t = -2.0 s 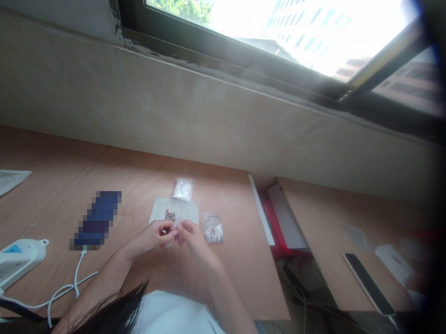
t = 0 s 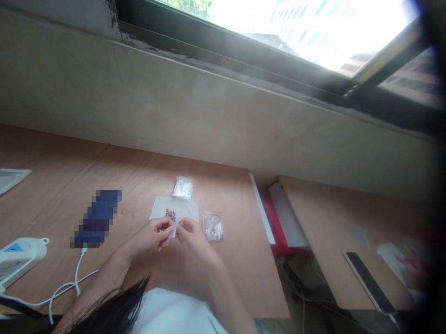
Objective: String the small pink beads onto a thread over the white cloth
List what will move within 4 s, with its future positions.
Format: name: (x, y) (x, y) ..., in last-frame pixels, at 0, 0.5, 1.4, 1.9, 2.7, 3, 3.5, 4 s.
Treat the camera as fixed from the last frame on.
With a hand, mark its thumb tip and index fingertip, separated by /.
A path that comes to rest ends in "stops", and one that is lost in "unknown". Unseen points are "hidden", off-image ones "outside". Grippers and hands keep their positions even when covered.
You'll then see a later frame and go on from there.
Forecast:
small clear zip bag of beads: (172, 233) (178, 232) (150, 228) (152, 227) (158, 223) (160, 222) (172, 230) (174, 235)
left hand: (176, 226)/(173, 234) (179, 230)/(174, 238) (142, 224)/(140, 233) (142, 221)/(139, 230) (154, 220)/(149, 228) (156, 220)/(152, 226) (156, 217)/(160, 220) (170, 222)/(171, 226)
right hand: (179, 226)/(180, 232) (182, 229)/(179, 225) (167, 222)/(166, 225) (165, 228)/(168, 229) (168, 229)/(171, 229) (170, 227)/(171, 228) (186, 219)/(184, 218) (184, 224)/(185, 225)

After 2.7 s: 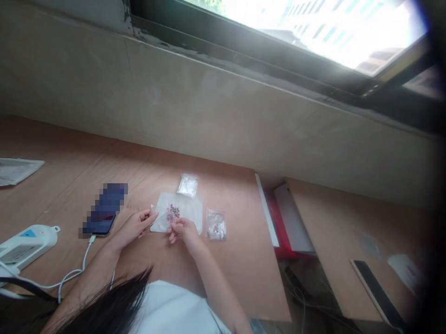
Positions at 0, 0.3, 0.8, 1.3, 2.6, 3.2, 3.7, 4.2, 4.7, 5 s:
small clear zip bag of beads: (162, 219) (164, 218) (176, 226) (178, 231) (184, 202) (188, 185) stops
small clear zip bag of beads: (216, 225) (216, 225) (216, 225) (216, 225) (216, 225) (216, 225) (216, 225) (212, 221) (212, 223) (193, 222)
left hand: (159, 215)/(154, 223) (161, 215)/(157, 221) (161, 212)/(165, 215) (175, 218)/(175, 222) (166, 198)/(168, 203) (159, 207)/(159, 211) (158, 207)/(159, 212) (158, 208)/(158, 213) (158, 206)/(158, 210) (174, 214)/(179, 213)
right hand: (172, 225)/(174, 225) (173, 224)/(175, 224) (190, 216)/(188, 215) (187, 221)/(189, 222) (191, 197)/(190, 202) (205, 214)/(204, 212) (195, 212)/(195, 214) (216, 223)/(217, 220) (222, 220)/(217, 218) (194, 223)/(189, 225)

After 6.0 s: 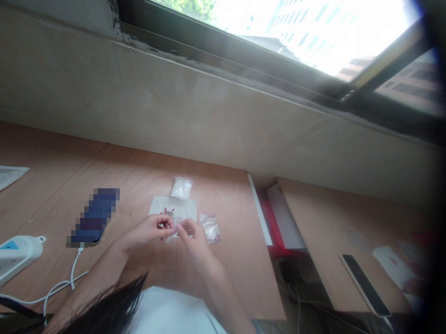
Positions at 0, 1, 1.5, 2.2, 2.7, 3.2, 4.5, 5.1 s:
small clear zip bag of beads: (174, 231) (184, 231) (159, 225) (161, 231) (162, 230) (162, 229) (155, 222) (167, 222)
left hand: (177, 230)/(171, 234) (167, 225)/(167, 228) (156, 225)/(148, 235) (157, 227)/(149, 239) (158, 226)/(150, 239) (160, 227)/(152, 236) (151, 224)/(148, 229) (157, 232)/(162, 230)
right hand: (181, 226)/(179, 233) (187, 232)/(181, 226) (177, 222)/(176, 226) (175, 224)/(175, 229) (176, 224)/(176, 228) (177, 224)/(177, 227) (184, 217)/(185, 218) (181, 212)/(179, 218)

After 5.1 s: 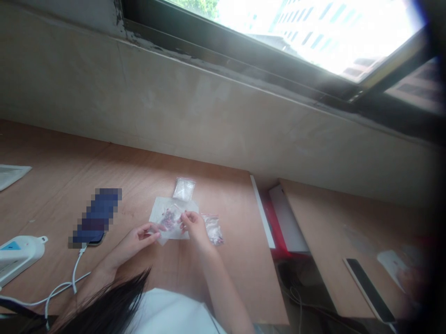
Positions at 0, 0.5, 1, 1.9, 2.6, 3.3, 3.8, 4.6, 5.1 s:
small clear zip bag of beads: (169, 225) (172, 229) (169, 235) (166, 244) (176, 216) (185, 188) stops
left hand: (159, 235)/(163, 233) (170, 217)/(171, 223) (167, 220)/(168, 223) (174, 223)/(172, 231) (162, 207)/(165, 211) (158, 214)/(157, 220) stops
right hand: (182, 213)/(181, 220) (182, 222)/(180, 226) (184, 221)/(183, 224) (176, 224)/(176, 229) (181, 212)/(182, 217) (211, 219)/(215, 214) (209, 217)/(216, 221) (216, 222)/(214, 224) (228, 221)/(224, 225)

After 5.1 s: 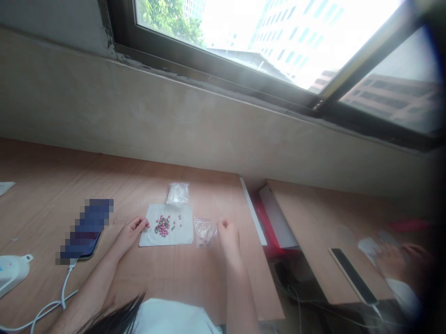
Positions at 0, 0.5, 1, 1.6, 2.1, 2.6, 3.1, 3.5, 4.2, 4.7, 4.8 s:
small clear zip bag of beads: (208, 231) (162, 234) (163, 240) (165, 244) (169, 233) (171, 216) (168, 217) (167, 219) (168, 222) (155, 236) (151, 234)
left hand: (149, 221)/(149, 227) (164, 235)/(164, 247) (167, 237)/(170, 245) (169, 240)/(172, 246) (172, 233)/(174, 244) (171, 227)/(174, 235) (168, 229)/(168, 237) (169, 227)/(165, 238) (166, 229)/(164, 237) (148, 235)/(146, 246) (144, 235)/(142, 248)
right hand: (220, 221)/(217, 226) (169, 235)/(164, 236) (164, 238)/(157, 235) (166, 234)/(160, 248) (168, 230)/(162, 239) (169, 224)/(165, 232) (166, 223)/(170, 228) (168, 226)/(169, 229) (167, 234)/(165, 229) (167, 238)/(163, 231) (167, 232)/(168, 228)

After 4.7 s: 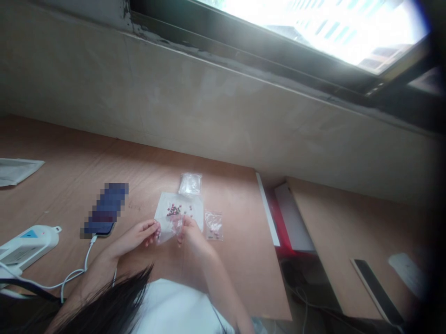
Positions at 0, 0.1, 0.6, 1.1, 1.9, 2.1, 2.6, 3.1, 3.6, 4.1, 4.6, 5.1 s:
small clear zip bag of beads: (169, 229) (165, 225) (158, 223) (164, 219) (171, 221) (177, 230) (177, 230) (181, 228) (182, 219) (191, 184) stops
small clear zip bag of beads: (214, 225) (214, 225) (214, 225) (214, 225) (214, 225) (214, 225) (214, 225) (214, 225) (214, 225) (214, 225) (212, 219) (185, 222)
left hand: (161, 223)/(158, 233) (157, 223)/(154, 234) (150, 217)/(150, 224) (158, 212)/(155, 220) (162, 220)/(161, 227) (159, 217)/(162, 223) (175, 216)/(178, 220) (183, 209)/(181, 220) (179, 202)/(178, 208) (167, 198)/(166, 206) (168, 205)/(166, 213) (181, 220)/(173, 231)
right hand: (179, 228)/(175, 220) (179, 222)/(179, 217) (172, 223)/(174, 224) (175, 222)/(177, 223) (183, 218)/(183, 217) (188, 218)/(186, 214) (190, 218)/(192, 221) (188, 209)/(189, 213) (190, 198)/(190, 203) (207, 177)/(213, 175) (215, 219)/(213, 221) (185, 231)/(182, 234)

